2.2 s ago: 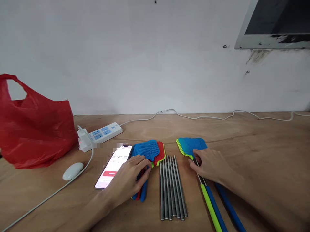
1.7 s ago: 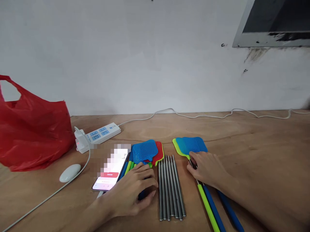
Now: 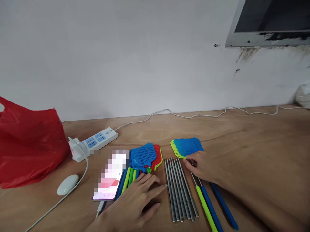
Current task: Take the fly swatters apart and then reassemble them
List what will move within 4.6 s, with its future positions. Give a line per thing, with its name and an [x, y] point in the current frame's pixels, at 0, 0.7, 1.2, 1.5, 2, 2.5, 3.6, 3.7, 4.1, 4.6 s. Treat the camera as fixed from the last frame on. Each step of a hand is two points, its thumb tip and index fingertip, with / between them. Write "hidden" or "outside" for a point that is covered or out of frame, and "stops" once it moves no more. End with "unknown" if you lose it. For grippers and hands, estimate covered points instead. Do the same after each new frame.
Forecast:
blue fly swatter head: [192, 144] [191, 144] [192, 144] [194, 139] [193, 124] [187, 132] [198, 148] [193, 145] [197, 152] hidden
blue swatter handle grip: [224, 206] [225, 205] [225, 204] [224, 198] [218, 187] [200, 198] [150, 181] [149, 179] [151, 178] [152, 180]
telescopic metal rod: hidden hidden [209, 177] [210, 172] [206, 157] [193, 165] [171, 164] [169, 161] [171, 165] [171, 173]
left hand: [158, 205]/[171, 189] [156, 195]/[163, 193] [155, 192]/[162, 192] [155, 191]/[161, 192] [155, 190]/[160, 191] [153, 187]/[159, 189] [152, 183]/[152, 185] [151, 181]/[150, 181] [153, 180]/[150, 179] [153, 184]/[149, 190]
right hand: [185, 159]/[193, 170] [195, 154]/[193, 153] [198, 158]/[199, 158] [200, 154]/[198, 151] [196, 142]/[201, 141] [190, 148]/[187, 148] [187, 160]/[185, 157] [194, 153]/[195, 152] [206, 135]/[203, 132] [180, 172]/[185, 175]

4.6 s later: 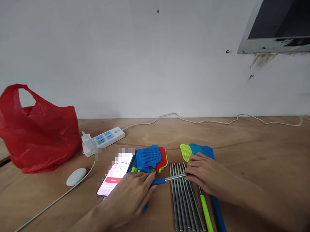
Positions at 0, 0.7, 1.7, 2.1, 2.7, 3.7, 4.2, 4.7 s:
blue fly swatter head: hidden hidden [206, 166] [206, 166] [219, 150] [183, 129] [170, 161] [165, 177]
blue swatter handle grip: [156, 182] hidden [154, 191] [157, 192] [154, 190] hidden hidden hidden
telescopic metal rod: [175, 177] [171, 178] [172, 186] [174, 187] [182, 172] [208, 178] [221, 202] [232, 214]
left hand: [157, 186]/[152, 192] [145, 189]/[139, 196] [156, 193]/[153, 196] [159, 195]/[156, 198] [151, 192]/[152, 200] [150, 171]/[137, 185] [144, 166]/[152, 152] [151, 171]/[150, 170]
right hand: [185, 177]/[191, 181] [201, 166]/[200, 171] [181, 185]/[184, 186] [189, 184]/[189, 190] [203, 167]/[196, 171] [202, 157]/[197, 157] [191, 177]/[194, 188] [186, 193]/[197, 207]

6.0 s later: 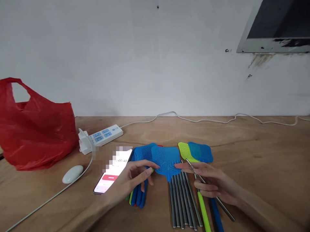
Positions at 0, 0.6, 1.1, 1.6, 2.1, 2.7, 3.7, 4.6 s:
blue fly swatter head: [167, 159] [153, 153] stops
telescopic metal rod: [211, 191] [213, 188] [212, 185] [199, 178] [194, 189] [192, 189] stops
green fly swatter head: [186, 151] [186, 151] [186, 151] [186, 151] [186, 151] [186, 151] [185, 149] [200, 142]
green swatter handle grip: [204, 213] [204, 213] [204, 213] [204, 213] [204, 213] [204, 213] [208, 212] [200, 206]
telescopic metal rod: [196, 179] [196, 179] [196, 179] hidden hidden hidden [198, 182] [199, 167]
left hand: [153, 168]/[158, 168] [147, 159]/[149, 158] [152, 169]/[155, 161] [153, 174]/[158, 170] [157, 191]/[163, 191] [158, 200]/[166, 196] [160, 206]/[169, 193] [157, 187]/[160, 189]
right hand: [192, 170]/[180, 166] [189, 159]/[183, 168] [198, 149]/[193, 161] [190, 154]/[186, 152] [188, 170]/[183, 168] [188, 176]/[184, 175] [193, 166]/[199, 174] [195, 153]/[194, 158]

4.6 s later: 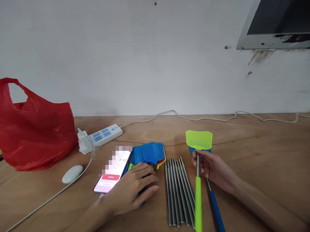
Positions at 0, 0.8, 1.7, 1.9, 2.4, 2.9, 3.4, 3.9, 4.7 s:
green fly swatter head: [199, 140] [197, 142] [193, 148] [192, 148] [212, 156] [212, 163] [227, 151] [226, 156] [217, 171]
green swatter handle grip: [199, 205] [151, 173] [146, 176] [147, 175] [153, 183] [147, 182] [141, 181] [136, 180] [158, 189]
telescopic metal rod: [198, 165] [173, 158] [166, 163] [166, 164] [172, 177] [173, 182] [171, 174] [170, 175] [171, 187]
left hand: [157, 186]/[159, 188] [153, 173]/[149, 181] [153, 174]/[150, 177] [153, 175]/[151, 176] [156, 186]/[155, 188] [162, 186]/[156, 192] [143, 182]/[135, 190] [137, 183]/[132, 187] [160, 194]/[156, 202]
right hand: [194, 151]/[194, 157] [206, 144]/[199, 144] [194, 153]/[194, 145] [198, 151]/[201, 136] [181, 172]/[182, 176] [178, 179]/[185, 182] [200, 165]/[203, 172] [212, 173]/[202, 176] [177, 184]/[181, 190]

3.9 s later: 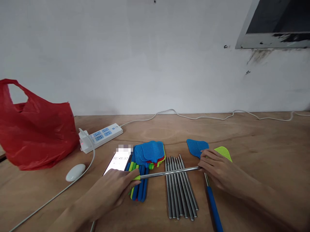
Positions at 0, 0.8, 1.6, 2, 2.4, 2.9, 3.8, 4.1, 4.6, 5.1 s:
green fly swatter head: [222, 154] [213, 168] [189, 135] [174, 135] [168, 145] [158, 176] [159, 166] [162, 150] [148, 148] [144, 152]
green swatter handle grip: [137, 178] [158, 186] hidden hidden hidden hidden hidden hidden [132, 182] [132, 182]
telescopic metal rod: [170, 172] [170, 183] [197, 191] [210, 187] [215, 184] [212, 183] [205, 181] [202, 177] [215, 179] [197, 178]
left hand: [138, 181]/[133, 184] [160, 190]/[156, 198] [138, 163]/[128, 177] [139, 162]/[127, 179] [141, 160]/[144, 153] [146, 167]/[156, 164] [153, 154]/[150, 163] [153, 155]/[148, 141] [141, 148]/[135, 135] [136, 153]/[139, 147]
right hand: [210, 169]/[200, 172] [176, 181]/[180, 186] [199, 163]/[185, 165] [195, 161]/[187, 161] [188, 158]/[184, 160] [180, 184]/[185, 202] [180, 166]/[172, 168] [182, 160]/[173, 159] [193, 147]/[195, 162] [190, 149]/[193, 165]

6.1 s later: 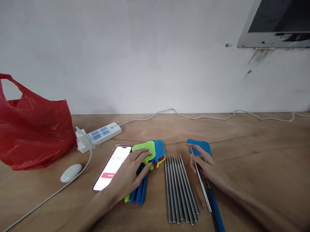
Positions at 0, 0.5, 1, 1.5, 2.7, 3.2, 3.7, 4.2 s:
telescopic metal rod: [201, 180] [203, 183] [196, 193] [196, 192] [192, 183] stops
blue fly swatter: [211, 189] [211, 189] [211, 189] [211, 189] [210, 190] [187, 166] [171, 160] [173, 163]
left hand: [150, 163]/[153, 156] [150, 163]/[153, 156] [151, 164]/[154, 157] [151, 164]/[154, 157] [151, 165]/[154, 160] [150, 164]/[154, 162] [146, 173]/[154, 161] [150, 186]/[160, 172]
right hand: [189, 153]/[185, 147] [189, 152]/[189, 149] [189, 159]/[190, 164] [192, 177]/[198, 182] [198, 163]/[199, 162] [196, 148]/[192, 147] [192, 154]/[185, 143] [191, 158]/[186, 143]

